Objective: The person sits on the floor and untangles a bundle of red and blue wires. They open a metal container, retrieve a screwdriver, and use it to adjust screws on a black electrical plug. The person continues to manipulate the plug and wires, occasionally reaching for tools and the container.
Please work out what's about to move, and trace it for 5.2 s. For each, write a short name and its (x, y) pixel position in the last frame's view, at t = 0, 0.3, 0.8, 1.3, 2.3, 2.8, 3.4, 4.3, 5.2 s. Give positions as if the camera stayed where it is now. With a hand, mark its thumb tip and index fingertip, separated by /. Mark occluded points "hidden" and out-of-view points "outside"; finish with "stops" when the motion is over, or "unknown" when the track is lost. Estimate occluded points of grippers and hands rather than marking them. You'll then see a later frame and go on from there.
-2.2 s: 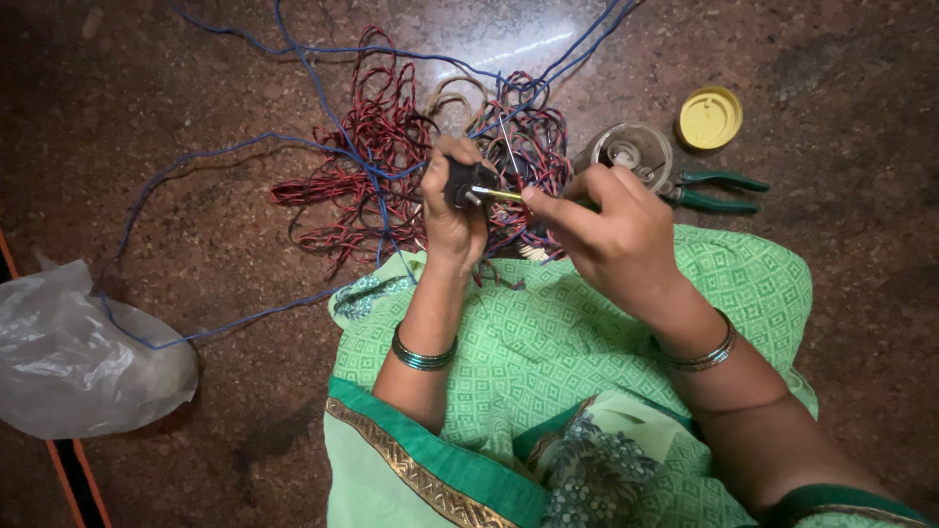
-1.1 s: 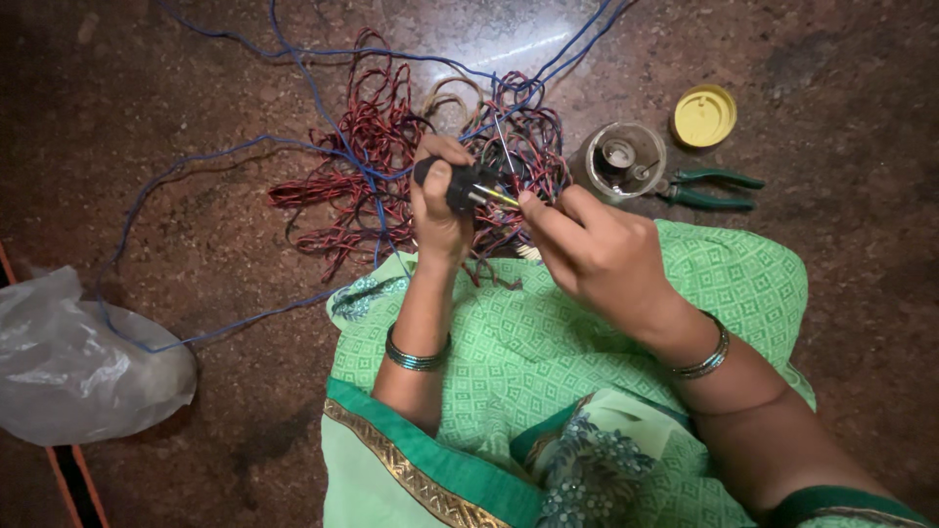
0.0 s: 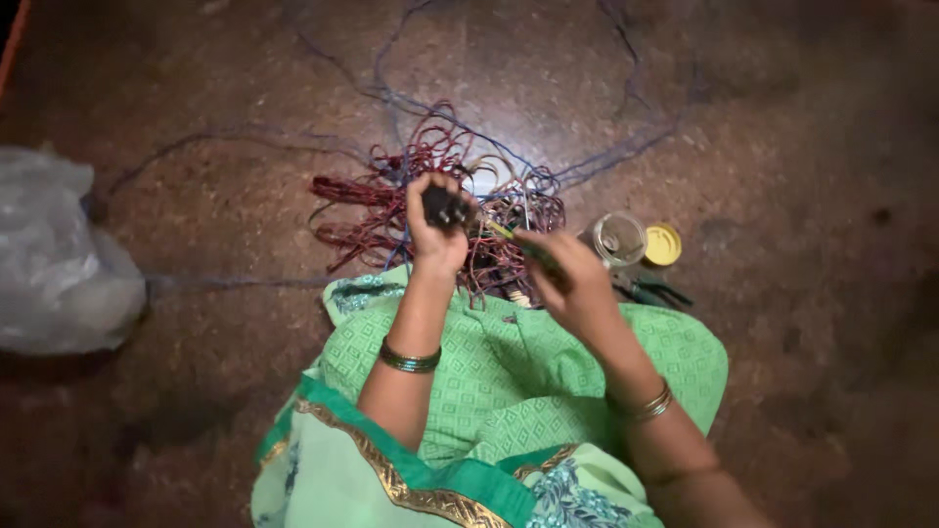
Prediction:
green-handled screwdriver: (525, 246) (506, 248) (495, 233) (489, 229) (504, 229) (505, 235) (527, 209) (507, 229) (515, 233)
right hand: (528, 262)/(523, 231) (505, 260)/(508, 241) (494, 242)/(502, 231) (492, 238)/(492, 229) (494, 234)/(519, 236) (492, 238)/(517, 240) (530, 221)/(525, 205) (502, 235)/(504, 219) (507, 239)/(530, 240)

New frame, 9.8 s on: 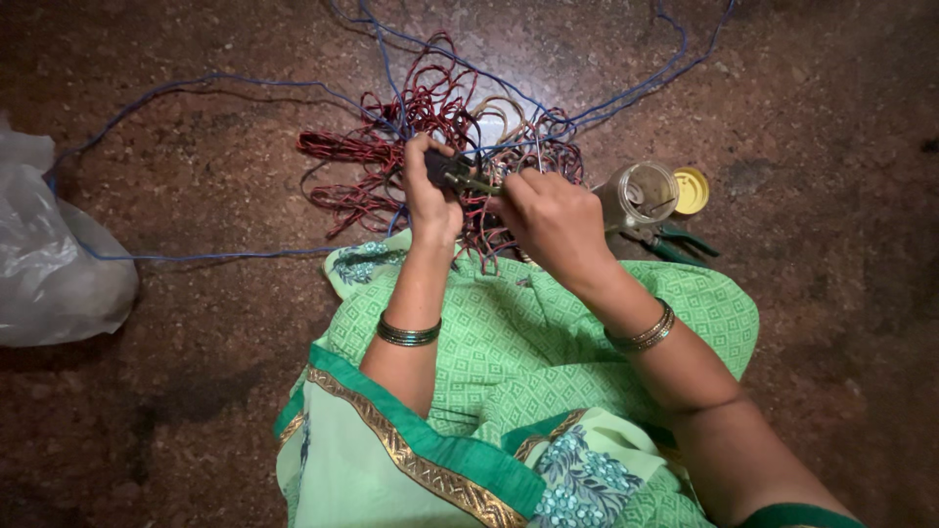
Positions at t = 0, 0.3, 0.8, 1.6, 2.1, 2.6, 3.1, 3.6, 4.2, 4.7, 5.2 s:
green-handled screwdriver: (502, 192) (504, 196) (502, 204) (504, 202) (529, 202) (520, 185) (510, 192) (515, 192) (514, 192) (514, 192) (524, 189)
left hand: (417, 138)/(432, 147) (417, 139)/(432, 148) (429, 142)/(443, 156) (426, 141)/(441, 152) (393, 135)/(411, 148) (410, 129)/(437, 149) stops
right hand: (491, 208)/(518, 202) (494, 211)/(513, 191) (492, 218)/(516, 217) (502, 220)/(515, 209) (528, 213)/(524, 195) (521, 202)/(517, 183) (505, 208)/(516, 192) (509, 208)/(526, 192) (508, 207)/(523, 194) (509, 205)/(521, 193) (524, 203)/(525, 182)

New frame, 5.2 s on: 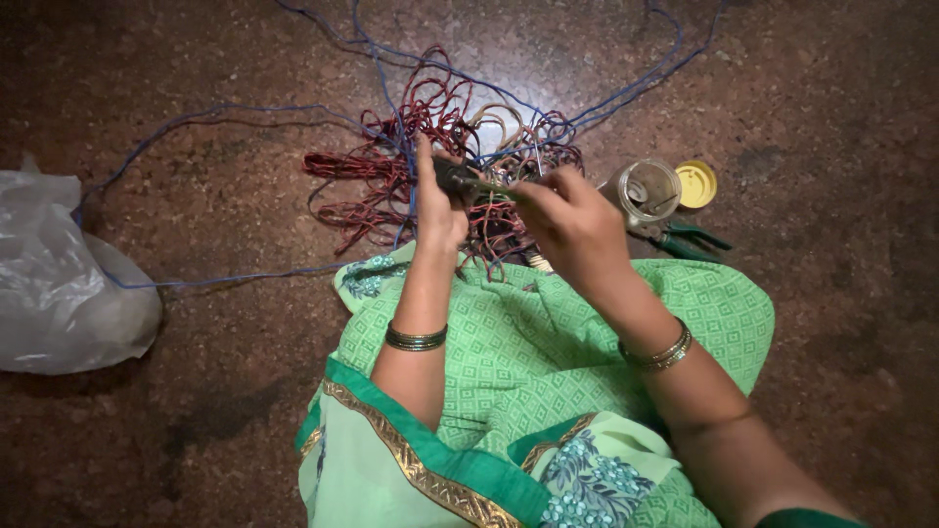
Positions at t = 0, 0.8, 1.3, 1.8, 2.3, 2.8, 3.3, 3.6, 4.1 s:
black electrical plug: (456, 179) (466, 183) (466, 182) (463, 179) (463, 178) (462, 179) (461, 181) (463, 181) (431, 172)
green-handled screwdriver: (521, 194) (507, 195) (505, 197) (502, 197) (502, 197) (500, 204) (500, 213) (501, 217) (646, 194)
left hand: (417, 141)/(440, 158) (426, 142)/(448, 158) (425, 143)/(447, 157) (425, 143)/(447, 157) (424, 143)/(446, 157) (422, 142)/(444, 157) (433, 151)/(441, 153) (434, 151)/(440, 151) (391, 147)/(415, 153)
right hand: (522, 207)/(521, 187) (510, 207)/(500, 190) (497, 210)/(505, 193) (488, 208)/(514, 201) (490, 210)/(516, 200) (491, 217)/(506, 196) (493, 230)/(508, 206) (487, 225)/(508, 210) (634, 202)/(634, 183)

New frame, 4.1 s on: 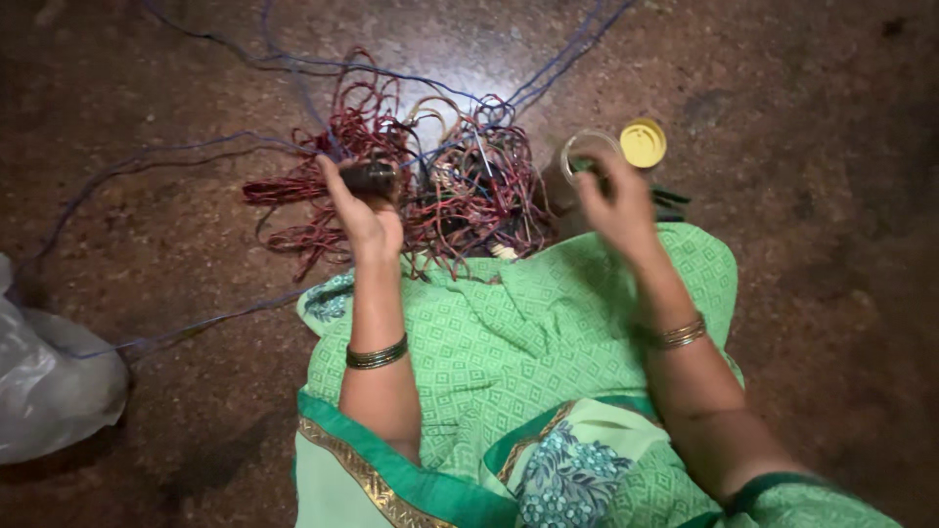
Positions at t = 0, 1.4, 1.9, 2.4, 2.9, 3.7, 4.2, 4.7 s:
black electrical plug: (368, 180) (414, 184) (427, 183) (425, 176) (498, 153) (516, 140) (405, 186) hidden
tangled bundle of red and blue wires: (477, 186) (477, 186) (477, 186) (477, 186) (477, 186) (477, 186) (477, 186) (450, 201)
long red-handled screwdriver: (489, 169) (489, 169) (489, 169) (489, 169) (489, 169) hidden hidden (466, 178)
left hand: (320, 163)/(348, 164) (377, 171)/(403, 164) (383, 179)/(417, 169) (399, 178)/(416, 156) (448, 207)/(447, 184) (288, 169)/(292, 159) (292, 185)/(265, 144) (423, 200)/(414, 174)
right hand: (576, 177)/(573, 157) (477, 200)/(502, 131) (425, 204)/(436, 164) (449, 201)/(455, 152) (524, 165)/(532, 140) (549, 143)/(561, 117) (445, 194)/(442, 164) (477, 205)/(483, 173)

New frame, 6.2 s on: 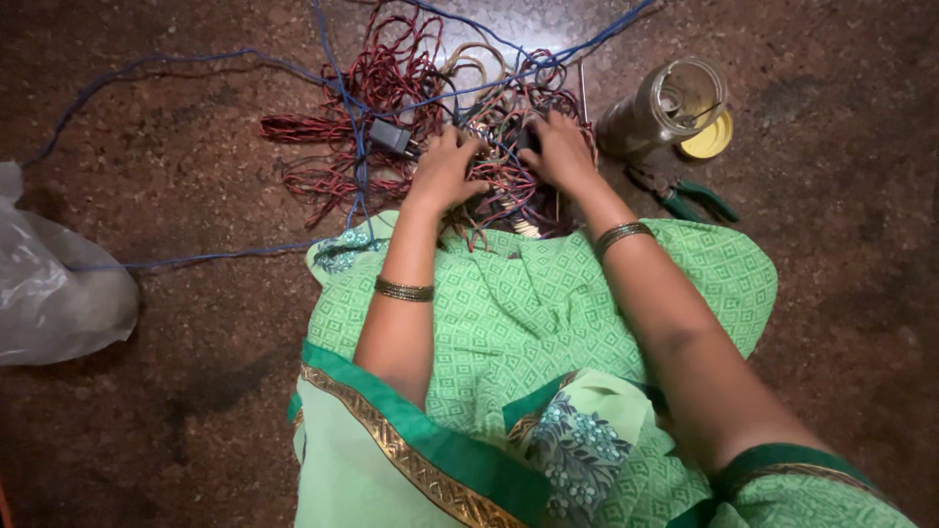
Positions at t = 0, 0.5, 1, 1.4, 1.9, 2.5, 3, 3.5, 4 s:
tangled bundle of red and blue wires: (509, 158) (522, 139) (513, 138) (503, 141) (494, 112) (368, 144) (378, 134) (419, 115) (419, 115)
left hand: (481, 187)/(478, 142) (463, 164)/(453, 121) (475, 127)/(457, 114) (438, 96)/(431, 91) (478, 113)/(435, 78) (379, 86)/(405, 82) (381, 112)/(397, 86) (403, 196)/(400, 191) (455, 274)/(439, 241)
right hand: (524, 155)/(534, 121) (537, 130)/(563, 90) (554, 117)/(554, 98) (527, 184)/(538, 129) (523, 82)/(530, 60) (561, 114)/(561, 105) (521, 159)/(545, 125) (538, 167)/(545, 166) (528, 181)/(557, 163)

